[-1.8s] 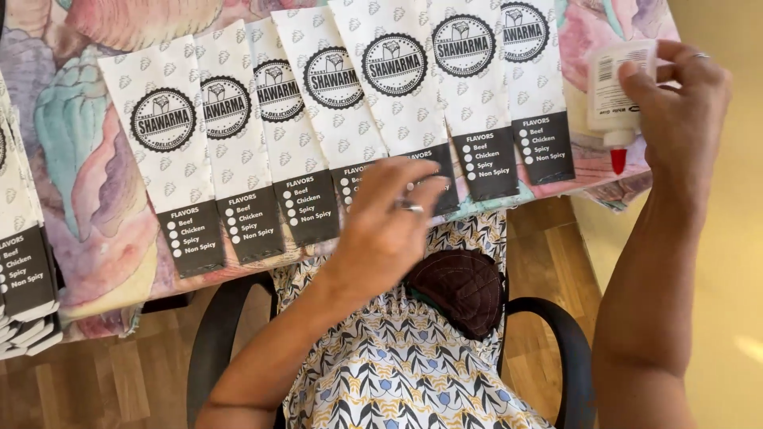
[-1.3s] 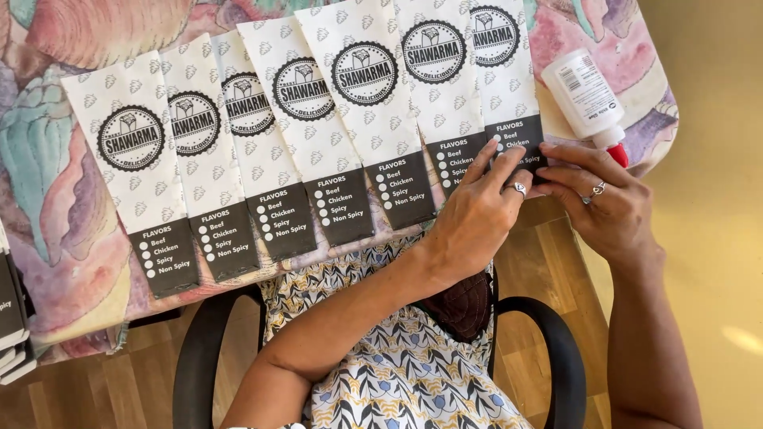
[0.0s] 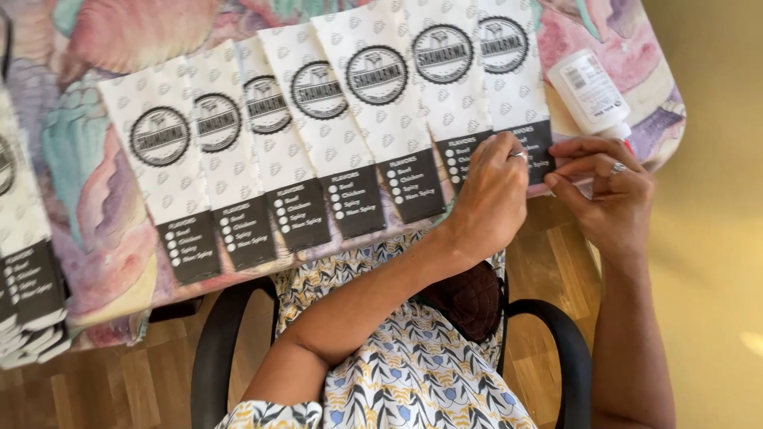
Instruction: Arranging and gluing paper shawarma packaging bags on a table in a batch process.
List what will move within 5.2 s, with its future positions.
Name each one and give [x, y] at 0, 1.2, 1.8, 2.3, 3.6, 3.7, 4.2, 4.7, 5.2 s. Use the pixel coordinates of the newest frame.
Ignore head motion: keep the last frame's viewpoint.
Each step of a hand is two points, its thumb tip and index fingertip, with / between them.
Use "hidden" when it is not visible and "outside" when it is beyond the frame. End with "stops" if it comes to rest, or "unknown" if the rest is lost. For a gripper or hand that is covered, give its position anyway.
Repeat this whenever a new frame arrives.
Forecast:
left hand: [516, 178]/[522, 180] [530, 184]/[521, 173] [524, 180]/[527, 182] [534, 173]/[539, 175] [546, 177]/[548, 177] [546, 173]/[549, 177] [553, 173]/[552, 173] [548, 175]/[550, 174] [542, 179]/[546, 176]
right hand: [546, 175]/[555, 176] [544, 171]/[551, 159] [543, 173]/[544, 159] [537, 173]/[537, 162] [544, 177]/[539, 166] [546, 180]/[537, 168] [548, 176]/[536, 164] [547, 174]/[533, 168] [542, 175]/[531, 170]

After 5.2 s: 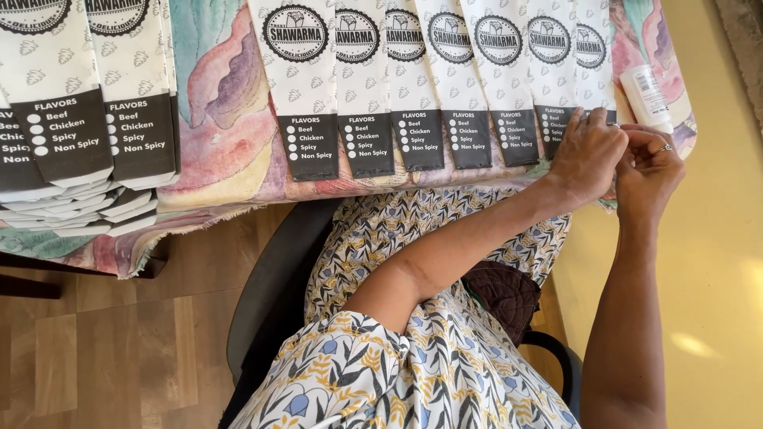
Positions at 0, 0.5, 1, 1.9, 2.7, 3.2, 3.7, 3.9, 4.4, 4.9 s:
shawarma paper bag: [553, 70] [553, 70] [554, 81] [556, 81] [556, 79] [559, 80] [560, 78] [562, 80] stops
left hand: [604, 159]/[611, 155] [596, 170]/[605, 161] [547, 177]/[559, 166] [558, 177]/[555, 176] [555, 167]/[560, 158] [563, 164]/[562, 160] [546, 166]/[556, 159] [547, 175]/[563, 146] [520, 179]/[523, 164] [525, 172]/[518, 178]
right hand: [619, 149]/[618, 141] [631, 149]/[625, 139] [579, 166]/[585, 154] [592, 159]/[587, 162] [573, 157]/[591, 144] [583, 150]/[594, 143] [576, 147]/[593, 143] [595, 145]/[589, 144] [538, 168]/[544, 159] [547, 160]/[548, 162]

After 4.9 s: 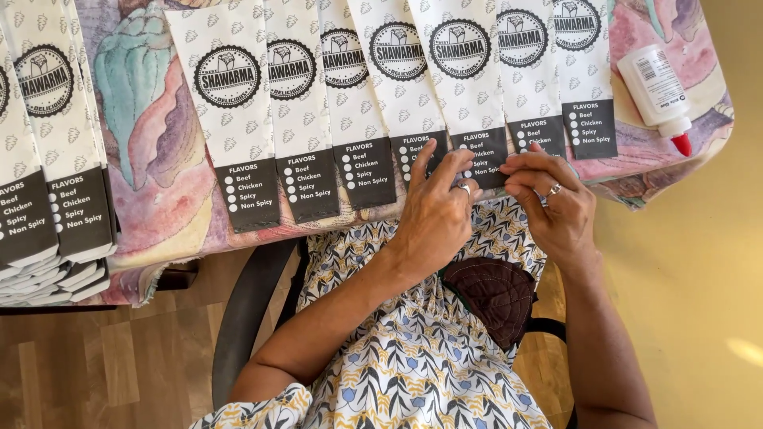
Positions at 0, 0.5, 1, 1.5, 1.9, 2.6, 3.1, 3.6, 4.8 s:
shawarma paper bag: [467, 85] [467, 85] [467, 85] [469, 85] [469, 89] [478, 117] [473, 105] stops
shawarma paper bag: [407, 91] [407, 91] [407, 91] [407, 91] [407, 91] [407, 91] [402, 115] [405, 104] [419, 125]
left hand: [480, 194]/[475, 198] [474, 188]/[472, 186] [471, 188]/[475, 187] [473, 189]/[477, 192] [467, 191]/[474, 197] [478, 198]/[479, 181] [423, 217]/[420, 194] [434, 210]/[435, 192] [449, 198]/[455, 194]
right hand: [500, 180]/[503, 182] [501, 174]/[516, 178] [498, 167]/[513, 171] [501, 167]/[514, 169] [500, 168]/[514, 167] [508, 177]/[512, 178] [432, 204]/[436, 190] [444, 195]/[443, 193] [456, 194]/[446, 198]

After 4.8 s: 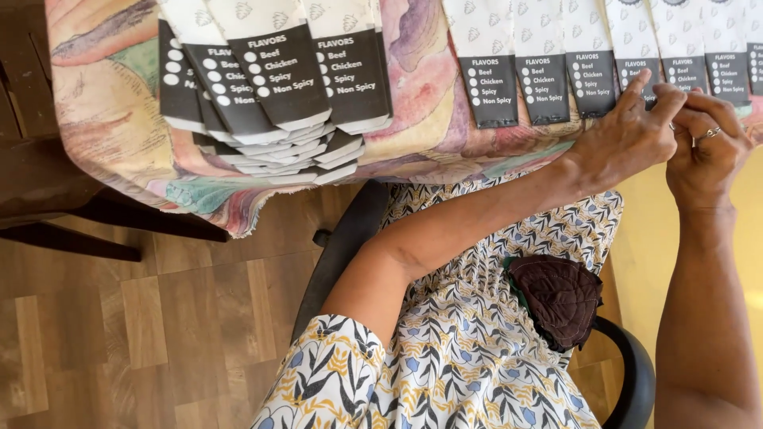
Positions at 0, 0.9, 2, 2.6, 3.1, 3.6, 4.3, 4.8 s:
shawarma paper bag: [633, 42] [634, 74] [646, 36] [646, 14] [639, 18] [636, 19] [632, 34] [633, 31]
left hand: [648, 115]/[664, 109] [657, 123]/[659, 118] [671, 86]/[672, 103] [670, 83]/[678, 92] [669, 81]/[675, 98] [667, 84]/[672, 96] [669, 87]/[664, 96] [667, 90]/[664, 104]
right hand: [681, 104]/[665, 110] [679, 111]/[674, 109] [669, 98]/[685, 94] [678, 81]/[688, 93] [675, 80]/[695, 88] [670, 86]/[686, 91] [675, 88]/[686, 93] [668, 93]/[674, 95]

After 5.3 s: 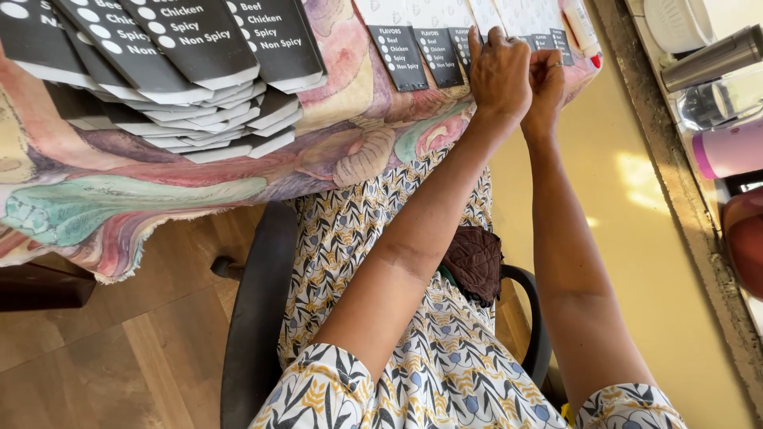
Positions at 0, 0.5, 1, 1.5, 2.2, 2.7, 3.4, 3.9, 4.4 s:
left hand: [521, 62]/[519, 70] [517, 71]/[516, 73] [487, 84]/[487, 60] [484, 93]/[479, 97] [482, 75]/[479, 75] [483, 81]/[477, 58] [478, 81]/[477, 64] [481, 79]/[477, 63] [457, 81]/[465, 60]
right hand: [520, 66]/[529, 69] [522, 63]/[529, 66] [502, 82]/[507, 64] [490, 85]/[496, 75] [490, 75]/[491, 70] [489, 73]/[492, 61] [489, 73]/[494, 62] [492, 67]/[492, 59] [499, 67]/[498, 54]

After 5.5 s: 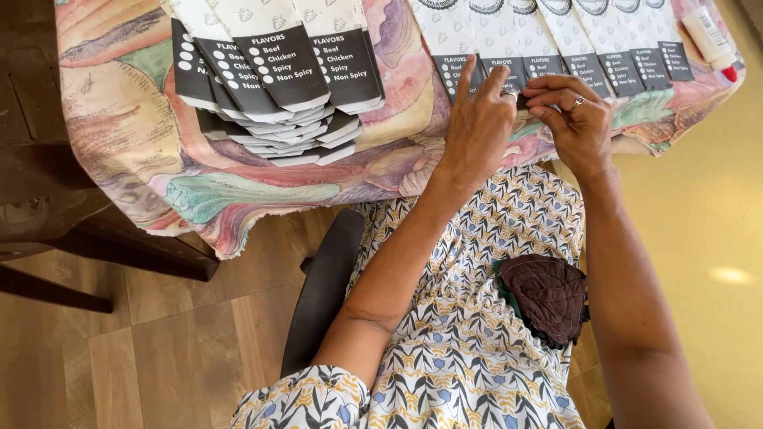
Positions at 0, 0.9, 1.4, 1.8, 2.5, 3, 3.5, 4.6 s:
shawarma paper bag: [451, 43] [451, 43] [451, 43] [451, 43] [461, 50] [460, 50] [458, 49] [461, 18]
left hand: [509, 115]/[502, 138] [519, 106]/[511, 85] [513, 103]/[506, 89] [515, 116]/[505, 81] [456, 120]/[461, 99] [466, 113]/[457, 111] [458, 110]/[455, 91] [451, 113]/[455, 82]
right hand: [527, 104]/[528, 104] [522, 96]/[531, 82] [522, 96]/[531, 83] [523, 94]/[531, 81] [485, 114]/[489, 101] [489, 103]/[489, 105] [471, 100]/[494, 85] [491, 95]/[495, 91]

